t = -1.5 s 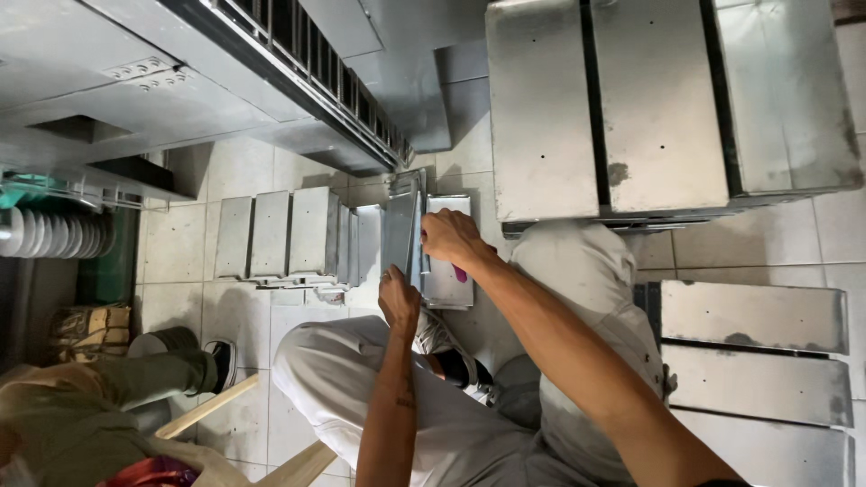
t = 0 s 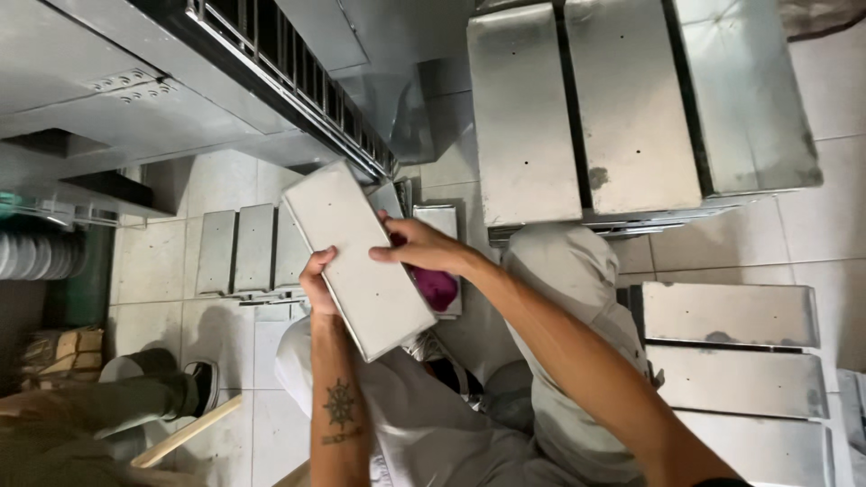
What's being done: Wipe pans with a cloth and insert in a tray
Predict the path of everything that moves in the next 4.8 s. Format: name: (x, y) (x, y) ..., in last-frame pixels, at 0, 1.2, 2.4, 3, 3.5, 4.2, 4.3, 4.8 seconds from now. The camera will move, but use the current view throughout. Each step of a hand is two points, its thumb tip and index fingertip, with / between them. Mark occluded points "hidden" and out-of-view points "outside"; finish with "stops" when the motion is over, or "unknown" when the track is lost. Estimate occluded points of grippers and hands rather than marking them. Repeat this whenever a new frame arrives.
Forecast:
magenta cloth: (433, 287) (365, 264) (411, 251) (388, 273) (400, 264) (406, 245) (405, 247) (392, 282)
flat metal pan lid with stained edge: (357, 260) (350, 252) (306, 248) (371, 237) (389, 261) (407, 275) (403, 272) (315, 239)
left hand: (342, 241)/(359, 224) (302, 240)/(363, 211) (277, 249)/(307, 216) (368, 245)/(372, 230) (349, 237)/(397, 222) (370, 253)/(401, 247) (364, 253)/(400, 245) (305, 225)/(322, 204)
right hand: (369, 268)/(371, 257) (356, 306)/(336, 268) (435, 236)/(418, 228) (380, 274)/(365, 256) (377, 267)/(364, 248) (380, 256)/(371, 237) (378, 269)/(369, 250) (363, 298)/(357, 277)

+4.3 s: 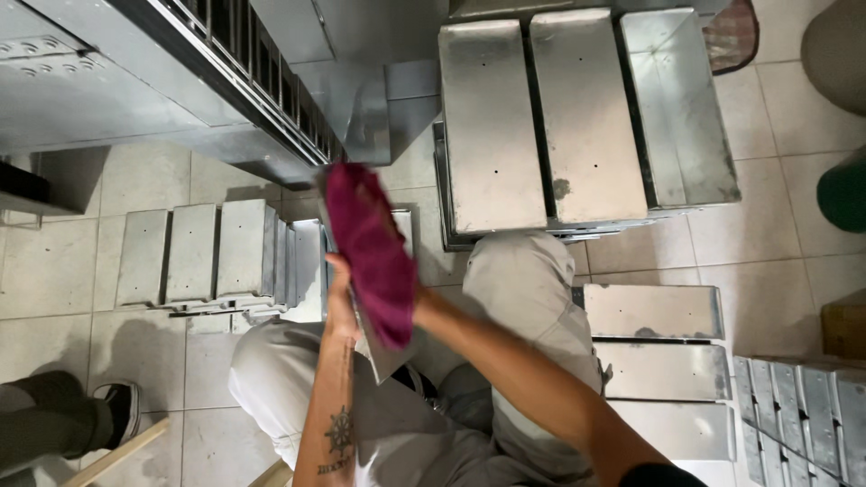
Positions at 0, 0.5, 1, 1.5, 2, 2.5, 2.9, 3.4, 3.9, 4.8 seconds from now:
magenta cloth: (371, 252) (358, 287) (389, 279) (353, 283) (357, 323) (365, 272) (419, 232) (621, 422) (736, 453) (744, 416)
flat metal pan lid with stained edge: (365, 277) (277, 242) (295, 229) (313, 231) (279, 236) (340, 242) (365, 295) (570, 241) (693, 323) (706, 295)
left hand: (326, 258)/(360, 249) (271, 227)/(283, 205) (286, 232)/(231, 234) (299, 236)/(326, 221) (255, 251)/(294, 217) (332, 249)/(364, 234) (368, 319)/(353, 277) (634, 336)/(552, 216) (679, 348)/(678, 291) (679, 320)/(676, 264)
right hand: (342, 274)/(332, 254) (327, 305)/(319, 283) (345, 294)/(340, 272) (338, 272)/(333, 263) (361, 304)/(327, 304) (341, 269)/(325, 251) (390, 246)/(385, 189) (587, 435)/(563, 353) (752, 428)/(751, 379) (763, 388)/(770, 344)

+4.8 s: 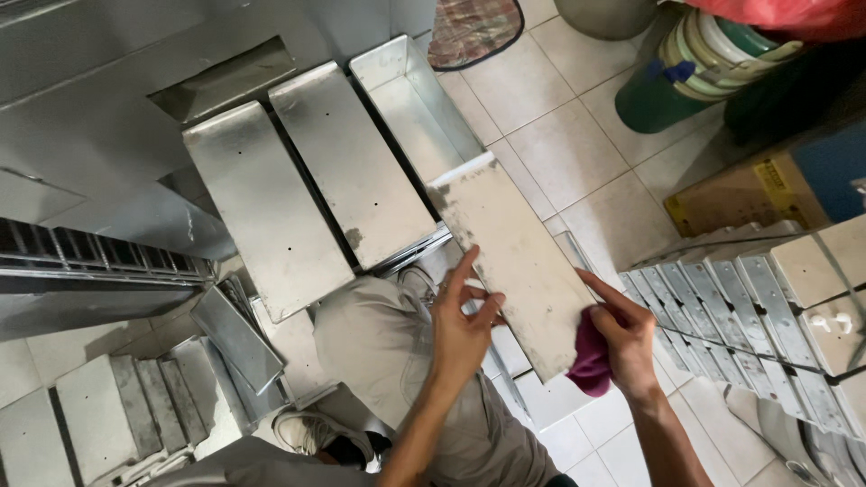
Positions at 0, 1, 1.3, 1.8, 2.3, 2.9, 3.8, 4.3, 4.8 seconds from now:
magenta cloth: (591, 354) (611, 367) (570, 325) (514, 212) (525, 220) (506, 235) (604, 300) (654, 482) (588, 468)
flat metal pan lid with stained edge: (517, 268) (532, 278) (495, 243) (417, 120) (422, 122) (424, 145) (575, 226) (705, 396) (619, 387)
three-section metal loaf pan tray: (352, 165) (352, 165) (352, 165) (352, 165) (352, 161) (352, 171) (459, 209) (630, 333) (570, 336)
left hand: (499, 303)/(475, 256) (591, 405)/(559, 331) (547, 351)/(520, 289) (456, 227)/(431, 184) (272, 234)/(210, 209) (259, 248)/(222, 225) (328, 236)/(291, 192) (546, 246)/(537, 245) (485, 283)/(496, 274)
right hand: (595, 323)/(585, 283) (615, 329)/(603, 299) (576, 286)/(565, 257) (553, 170)/(544, 164) (489, 161)/(488, 153) (481, 165)/(484, 167) (577, 259)/(573, 241) (666, 453)/(658, 411) (595, 430)/(609, 446)

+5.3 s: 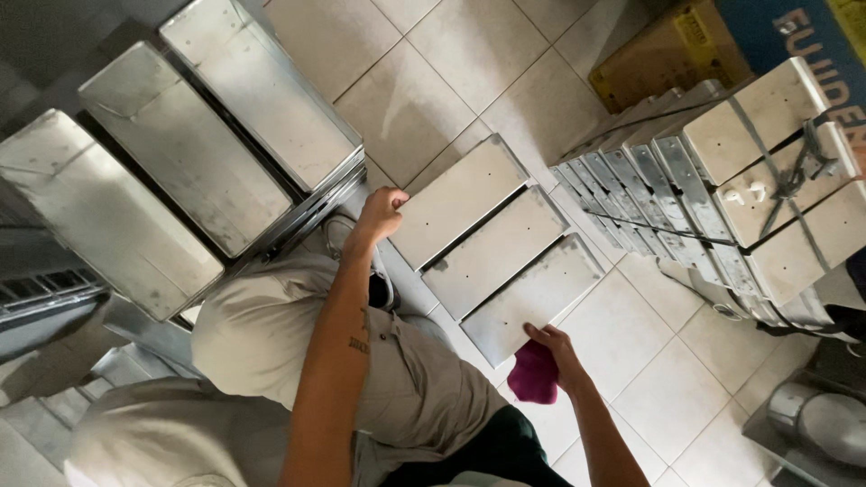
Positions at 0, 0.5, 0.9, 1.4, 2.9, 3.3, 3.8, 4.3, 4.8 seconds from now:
magenta cloth: (534, 372) (569, 380) (440, 262) (72, 373) (146, 347) (122, 358) (91, 413) (31, 457) (93, 438)
flat metal pan lid with stained edge: (532, 300) (513, 331) stops
flat metal pan lid: (131, 353) (131, 353) (131, 353) (131, 353) (129, 357) (54, 385) (9, 446) (39, 468) outside
three-section metal loaf pan tray: (492, 254) (492, 253) (458, 299) stops
left hand: (399, 219)/(415, 206) (408, 216)/(420, 192) (425, 245)/(437, 212) (47, 386)/(19, 380) (200, 376)/(188, 378) (84, 419)/(71, 425) outside outside outside
right hand: (527, 335)/(529, 334) (537, 363)/(548, 363) (454, 230)/(452, 217) (87, 402)/(88, 382) (148, 357)/(158, 340) (108, 370)/(129, 349) (95, 397)/(58, 407) (97, 467)/outside (128, 437)/(89, 434)

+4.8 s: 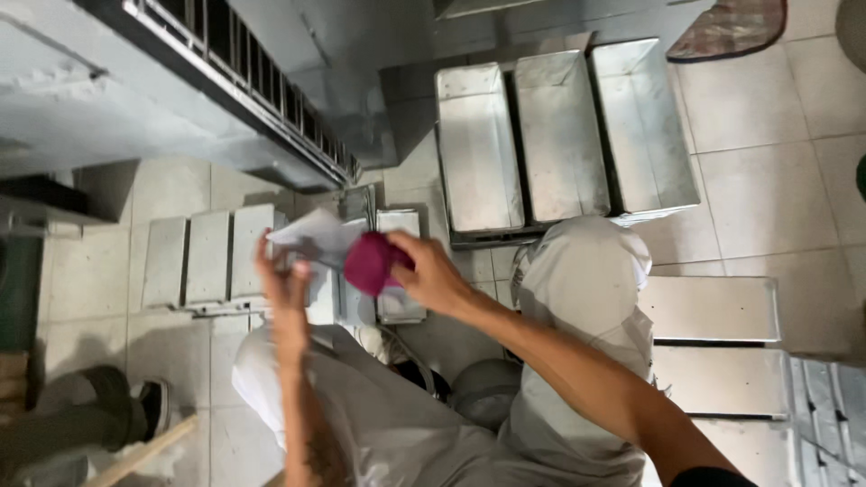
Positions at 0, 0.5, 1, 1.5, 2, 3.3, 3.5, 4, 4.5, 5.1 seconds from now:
magenta cloth: (374, 262) (371, 277) (359, 288) (355, 307) (360, 322) (366, 311) (364, 306) (388, 253) (394, 265) (378, 251)
flat metal pan lid: (319, 243) (367, 282) (375, 297) (352, 283) (360, 289) (285, 277) (292, 277) (261, 291) (365, 249) (374, 276)
left hand: (310, 262)/(268, 236) (348, 274)/(367, 246) (320, 265)/(376, 244) (297, 264)/(342, 238) (309, 286)/(376, 257) (229, 294)/(277, 238) (239, 299)/(282, 241) (185, 309)/(229, 248) (333, 251)/(282, 236) (334, 264)/(376, 251)
right hand: (387, 279)/(375, 258) (382, 284)/(360, 246) (369, 301)/(345, 275) (375, 303)/(366, 307) (351, 317)/(332, 297) (376, 322)/(353, 304) (368, 315)/(353, 311) (414, 261)/(404, 240) (381, 273)/(389, 271) (361, 298)/(346, 265)

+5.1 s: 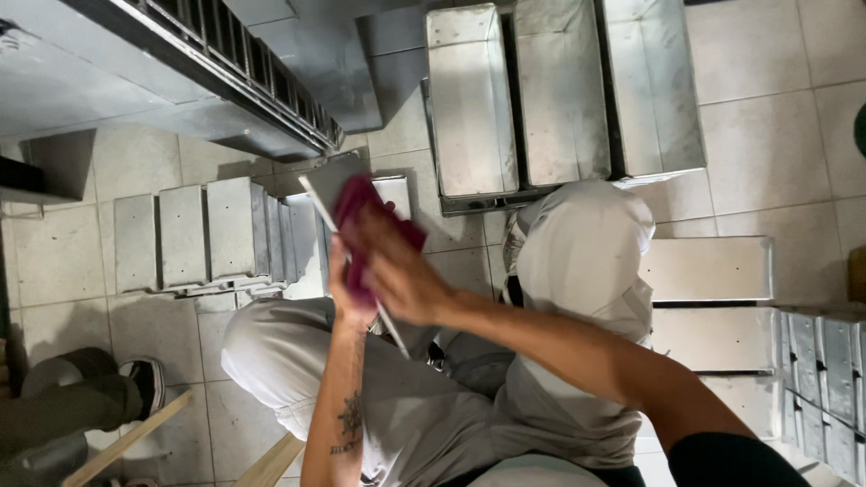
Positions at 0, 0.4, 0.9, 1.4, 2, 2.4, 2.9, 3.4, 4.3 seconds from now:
magenta cloth: (371, 230) (368, 236) (368, 211) (356, 275) (361, 312) (368, 297) (354, 285) (361, 204) (380, 260)
flat metal pan lid: (368, 254) (377, 256) (372, 257) (271, 240) (259, 260) (262, 258) (272, 211) (351, 218) (353, 216)
left hand: (325, 244)/(368, 227) (324, 238)/(375, 217) (323, 242)/(369, 216) (248, 267)/(271, 216) (216, 270)/(257, 218) (213, 269)/(259, 216) (301, 251)/(303, 214) (334, 268)/(364, 253) (343, 238)/(292, 214)
right hand: (356, 281)/(337, 247) (364, 286)/(341, 247) (361, 252)/(344, 212) (360, 319)/(335, 288) (365, 339)/(353, 325) (383, 305)/(370, 307) (372, 298)/(344, 294) (371, 236)/(356, 191) (367, 266)/(368, 246)

